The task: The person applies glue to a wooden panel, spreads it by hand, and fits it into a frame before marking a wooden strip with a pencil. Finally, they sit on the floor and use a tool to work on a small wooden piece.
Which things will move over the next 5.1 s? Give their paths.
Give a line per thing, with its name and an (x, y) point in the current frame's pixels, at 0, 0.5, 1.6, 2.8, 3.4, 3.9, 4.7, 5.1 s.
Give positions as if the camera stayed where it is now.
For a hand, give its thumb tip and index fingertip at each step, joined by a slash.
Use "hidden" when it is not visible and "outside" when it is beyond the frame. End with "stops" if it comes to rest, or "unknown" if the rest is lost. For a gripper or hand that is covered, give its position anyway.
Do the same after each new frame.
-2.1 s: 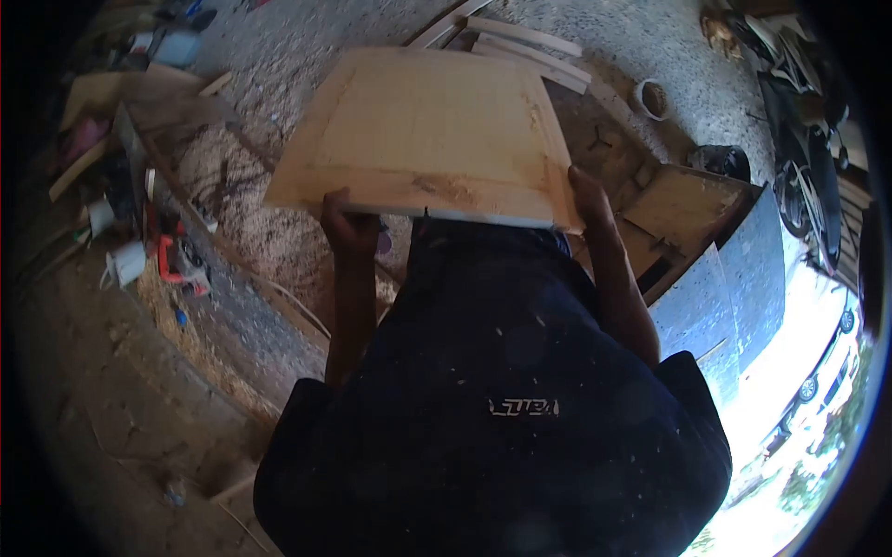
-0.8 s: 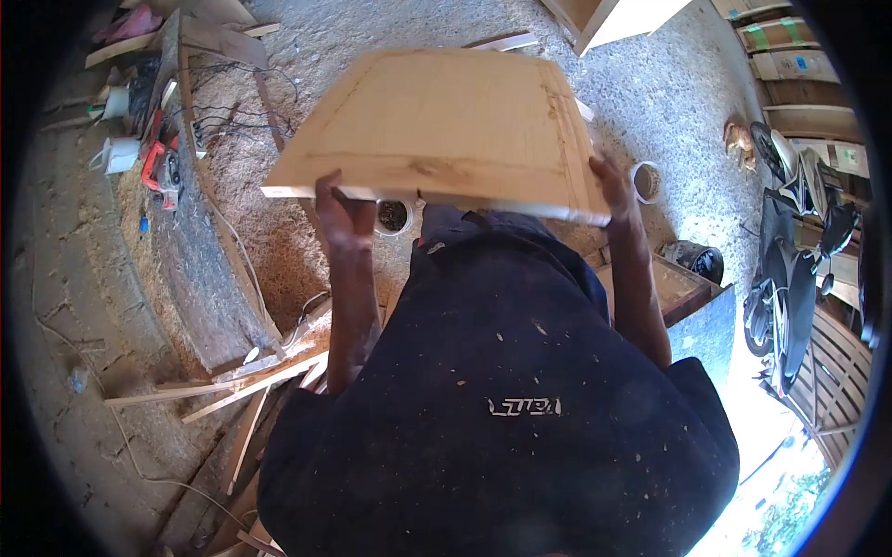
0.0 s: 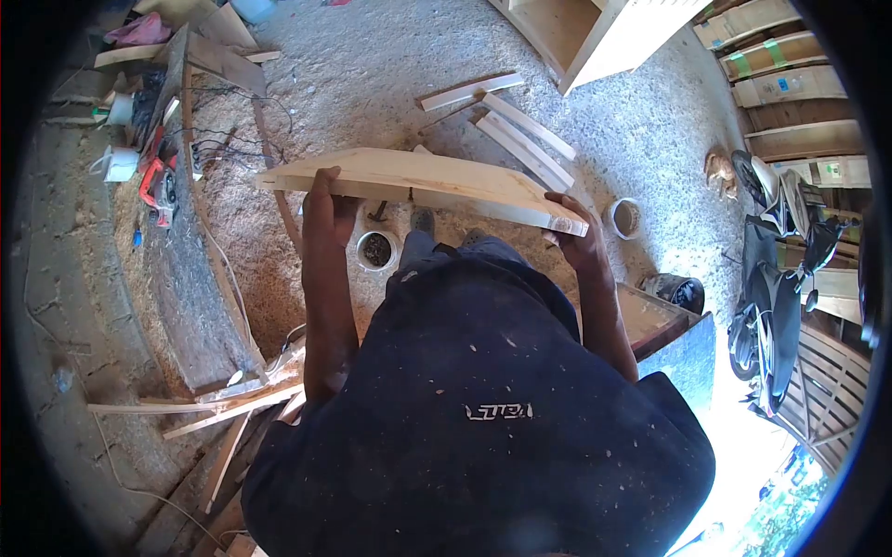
wooden cabinet door panel: (425, 181) (399, 197) (200, 149) (250, 244) (234, 267) (234, 252) (241, 245) (241, 188)
dark pencil: hidden hidden hidden (176, 234) (214, 178) (227, 197) (231, 184) (264, 142)
left hand: (334, 168)/(337, 159) (269, 184)/(289, 191) (295, 184)/(262, 172) (244, 279)/(257, 277) (211, 308)/(236, 297) (201, 297)/(226, 281) (202, 286)/(227, 268) (205, 203)/(233, 197)
right hand: (568, 200)/(550, 196) (531, 196)/(536, 173) (116, 96)/(135, 86) (183, 238)/(187, 239) (210, 196)/(221, 202) (224, 223)/(228, 222) (219, 193)/(221, 193) (270, 171)/(268, 152)

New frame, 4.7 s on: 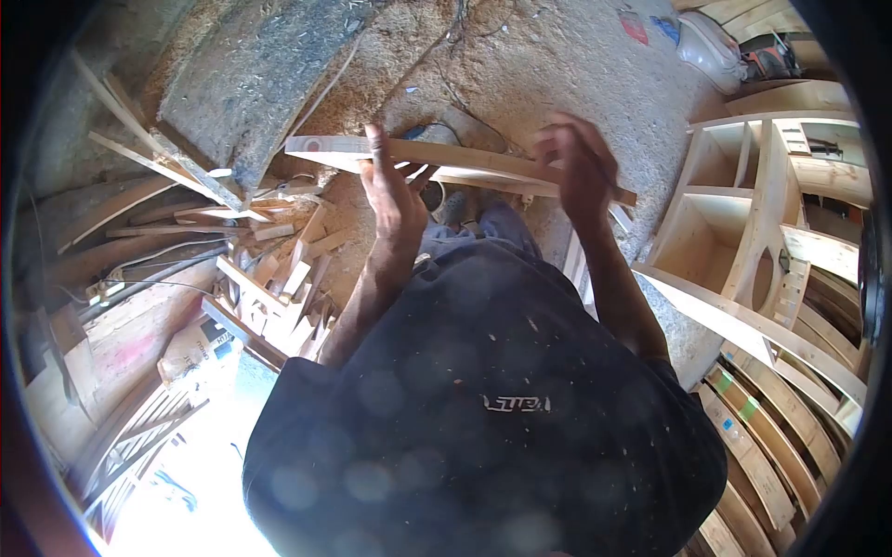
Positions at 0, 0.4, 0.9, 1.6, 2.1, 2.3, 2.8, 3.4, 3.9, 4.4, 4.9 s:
wooden cabinet door panel: (467, 167) (602, 135) (781, 252) (804, 251) (794, 204) (794, 214) (779, 232) (768, 245) (760, 248) stops
dark pencil: (571, 159) (605, 161) (728, 330) (754, 291) (758, 241) hidden hidden hidden hidden hidden hidden
left hand: (374, 131)/(404, 139) (516, 98)/(510, 113) (664, 67)/(653, 97) (755, 288)/(757, 261) (759, 155)/(746, 165) (767, 185)/(756, 196) (752, 237)/(741, 234) (745, 241)/(734, 243) stops
right hand: (552, 137)/(543, 129) (578, 183)/(594, 168) (723, 322)/(729, 314) (746, 282)/(748, 286) (752, 227)/(757, 232) (747, 258)/(750, 263) (651, 265)/(647, 268) (674, 240)/(666, 242) (663, 239)/(654, 241) (669, 242)/(661, 244) (674, 239)/(666, 241)

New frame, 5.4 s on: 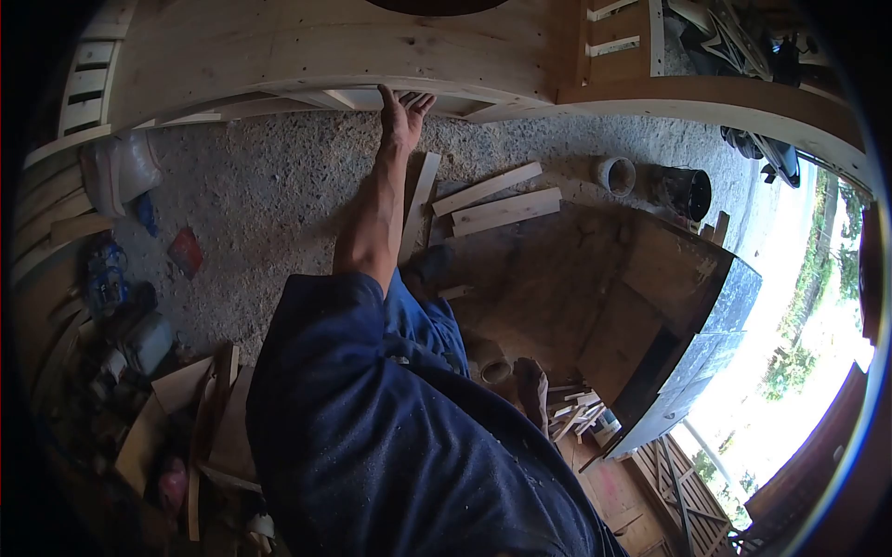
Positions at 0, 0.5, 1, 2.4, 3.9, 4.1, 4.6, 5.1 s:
wooden cabinet door panel: (411, 100) (405, 98) (418, 100) (419, 83) stops
dark pencil: hidden hidden hidden hidden (419, 512) (401, 502) (410, 516) (404, 516)
left hand: (379, 84)/(405, 80) (374, 85)/(401, 80) (358, 90)/(385, 98) (328, 362)/(326, 351) (358, 414)/(355, 406) (356, 423)/(351, 415) (415, 425)/(411, 417) (511, 397)/(507, 391)
right hand: (518, 365)/(519, 361) (512, 363)/(513, 359) (497, 365)/(499, 360) (400, 411)/(402, 407) (418, 522)/(412, 520) (409, 515)/(404, 514) (422, 530)/(408, 524) (407, 526)/(398, 525)

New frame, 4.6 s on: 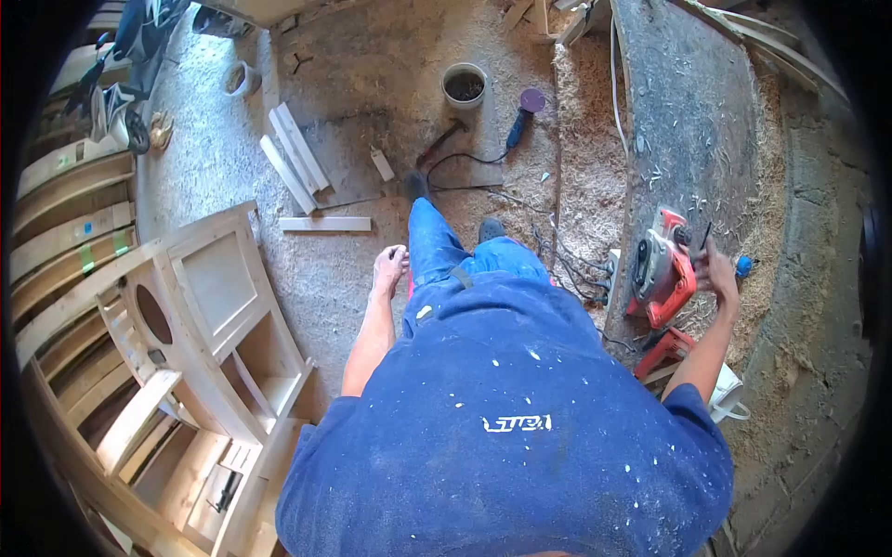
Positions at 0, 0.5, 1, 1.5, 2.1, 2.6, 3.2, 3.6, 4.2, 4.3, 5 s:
red and grey electric planer: (662, 272) (659, 271) (642, 271) (615, 212) (393, 73) (350, 64) (377, 112) (410, 106) (397, 88) stops
left hand: (403, 247)/(405, 247) (347, 120)/(346, 128) (419, 54)/(414, 61) outside (427, 23)/(448, 43) (412, 66)/(426, 85) (412, 134)/(412, 146) (403, 126)/(397, 139) (384, 89)/(399, 104) (386, 90)/(413, 100) (391, 78)/(413, 90)
right hand: (710, 237)/(698, 258) (669, 277)/(668, 292) (654, 272)/(646, 290) (652, 206)/(639, 206) (377, 79)/(388, 74) (344, 91)/(352, 89) (392, 103)/(385, 115) (420, 81)/(418, 87) (302, 77)/(301, 83) (285, 80)/(282, 84) (286, 70)/(282, 71)

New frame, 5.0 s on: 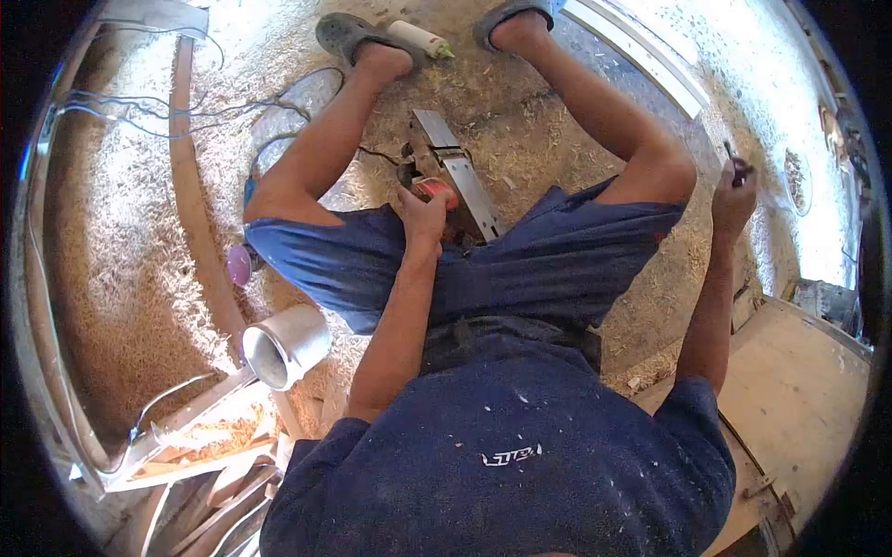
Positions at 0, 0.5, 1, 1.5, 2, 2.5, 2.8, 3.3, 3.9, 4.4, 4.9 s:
three-armed metal socket wrench: (734, 164) (531, 137) (538, 48) outside (645, 52) (511, 128) (487, 134) (476, 138) (474, 144) (475, 143) (453, 141)
white glue bottle with green tip: (418, 39) (418, 39) (416, 25) (515, 26) (625, 49) (621, 68) stops
left hand: (453, 193)/(404, 188) (459, 141)/(415, 121) (445, 149)/(403, 130) (447, 146)/(401, 128) (448, 151)/(405, 129) (438, 145)/(409, 131) (434, 143)/(403, 126) (433, 142)/(402, 126) (417, 129)/(399, 118) (470, 121)/(490, 101) (486, 106)/(470, 114)
right hand: (731, 167)/(735, 163) (531, 142)/(527, 131) (426, 32)/(433, 22) outside (630, 60)/(640, 47) (504, 138)/(507, 144) (479, 128)/(479, 140) (464, 130)/(461, 148) (464, 134)/(461, 149) (470, 147)/(481, 146) (449, 136)/(468, 148)

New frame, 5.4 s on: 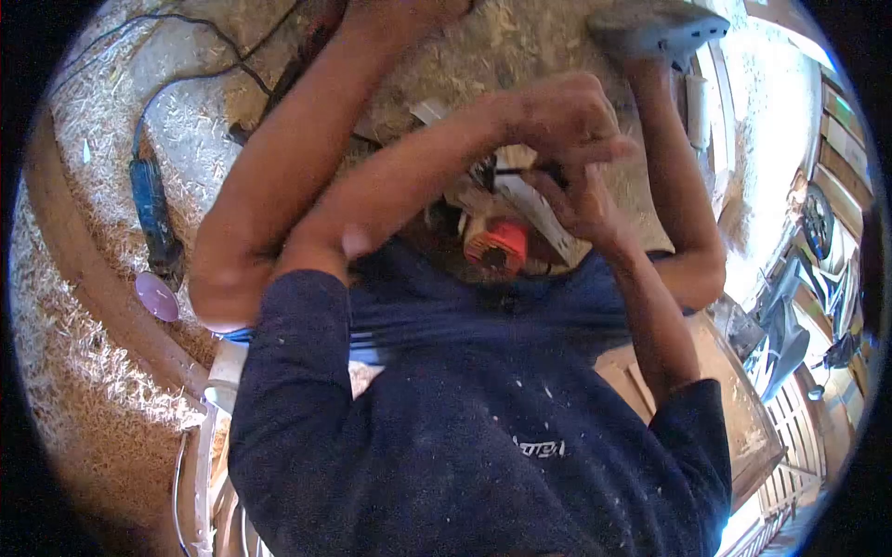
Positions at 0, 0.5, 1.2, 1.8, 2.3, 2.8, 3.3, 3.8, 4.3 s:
three-armed metal socket wrench: (527, 171) (560, 184) (563, 169) (559, 171) (550, 167) (540, 169) (528, 166) (518, 161) (564, 166)
left hand: (626, 174)/(589, 155) (519, 71)/(482, 43) (502, 195)/(445, 147) (514, 155)/(504, 97) (592, 164)/(578, 134) (620, 165)/(582, 137) (606, 142)/(580, 123) (637, 157)/(627, 125) (489, 132)/(448, 109)
right hand: (531, 177)/(531, 166) (554, 188)/(542, 174) (556, 169)/(540, 170) (552, 180)/(541, 175) (534, 174)/(536, 156) (543, 169)/(550, 151) (539, 173)/(538, 161) (561, 178)/(537, 165) (553, 159)/(543, 166)

